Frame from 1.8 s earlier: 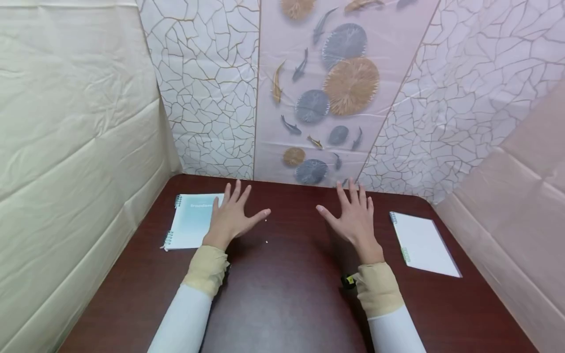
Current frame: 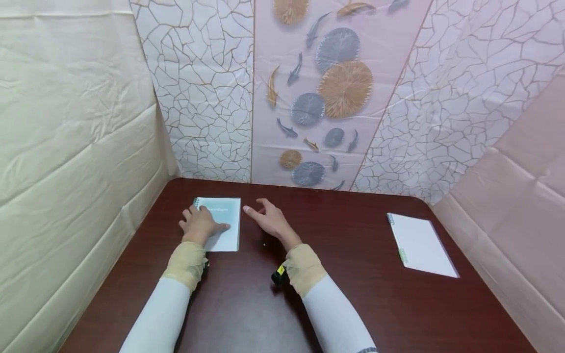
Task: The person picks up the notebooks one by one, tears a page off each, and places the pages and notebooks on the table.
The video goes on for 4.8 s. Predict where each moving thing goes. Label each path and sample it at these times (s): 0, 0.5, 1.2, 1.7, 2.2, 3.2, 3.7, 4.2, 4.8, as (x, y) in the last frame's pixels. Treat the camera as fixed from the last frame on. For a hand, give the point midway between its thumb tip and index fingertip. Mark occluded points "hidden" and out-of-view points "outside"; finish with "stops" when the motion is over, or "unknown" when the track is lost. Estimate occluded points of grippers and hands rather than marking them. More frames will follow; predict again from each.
teal spiral notebook: (215, 225) (226, 226) (246, 227) stops
left hand: (221, 217) (231, 220) (253, 219) (258, 220) (265, 219) (274, 218) (274, 218) (271, 211) (263, 204)
right hand: (258, 203) (252, 212) (267, 220) (276, 226) (281, 224) (279, 223) (277, 225) (272, 226) (268, 230)

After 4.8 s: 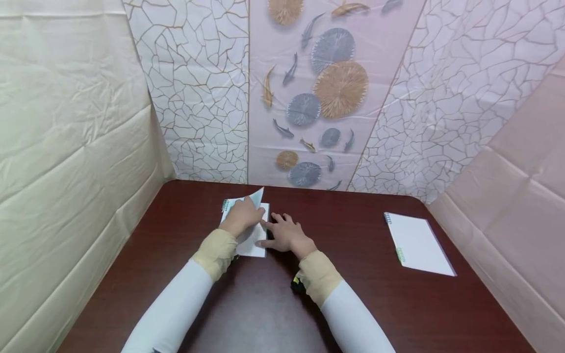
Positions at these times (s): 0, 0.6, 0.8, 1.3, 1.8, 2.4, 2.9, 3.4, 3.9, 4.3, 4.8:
teal spiral notebook: (244, 227) (230, 223) (223, 224) (219, 227) stops
left hand: (260, 205) (209, 193) (195, 198) (179, 217) (180, 226) (211, 209) (239, 216) stops

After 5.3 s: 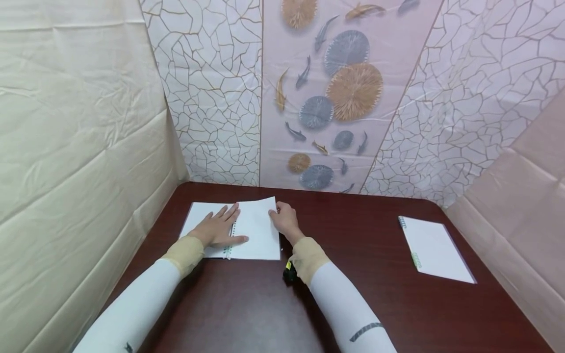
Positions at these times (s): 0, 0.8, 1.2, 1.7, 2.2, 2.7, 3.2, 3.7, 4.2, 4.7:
white punched notebook page: (256, 229) (257, 229) (255, 229) (253, 229) (254, 230) (255, 230) (256, 231) (255, 230) (258, 230) (274, 222)
right hand: (279, 212) (282, 213) (274, 213) (268, 220) (270, 229) (271, 231) (271, 232) (271, 233) (272, 234) (287, 225)

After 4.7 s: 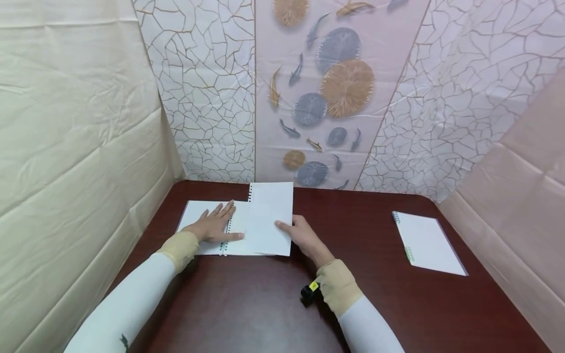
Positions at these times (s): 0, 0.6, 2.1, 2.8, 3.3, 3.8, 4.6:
white punched notebook page: (269, 219) (295, 209) (302, 226) stops
right hand: (281, 221) (309, 214) (311, 206) (264, 225) (266, 230) stops

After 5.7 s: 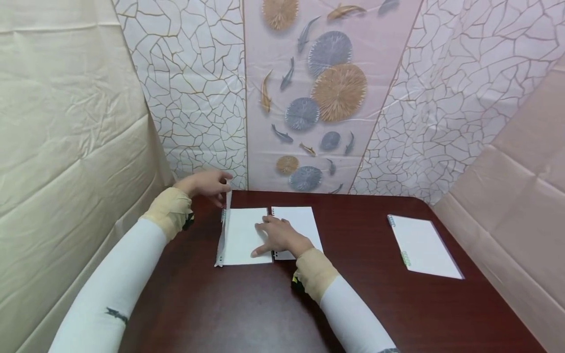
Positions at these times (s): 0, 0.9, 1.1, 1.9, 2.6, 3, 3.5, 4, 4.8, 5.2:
left hand: (238, 183) (268, 199) (272, 206) (278, 206) (265, 194) (259, 198) (263, 197) (286, 193) (341, 199) (366, 211)
right hand: (260, 238) (281, 213) (291, 208) (302, 207) (312, 201) (314, 201) (315, 195) (330, 193) (379, 196) (408, 204)

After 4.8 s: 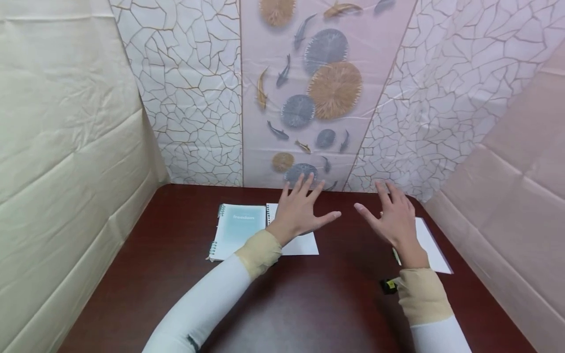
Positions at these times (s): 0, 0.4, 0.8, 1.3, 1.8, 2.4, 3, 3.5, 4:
white spiral notebook: (419, 242) (419, 242) (419, 242) (412, 240) (404, 240) (374, 241) (369, 242) stops
left hand: (336, 196) (360, 208) (376, 222) unknown
right hand: (373, 193) (401, 201) (415, 212) (415, 233) (403, 242) (374, 244) (375, 246) (396, 241) (396, 243)

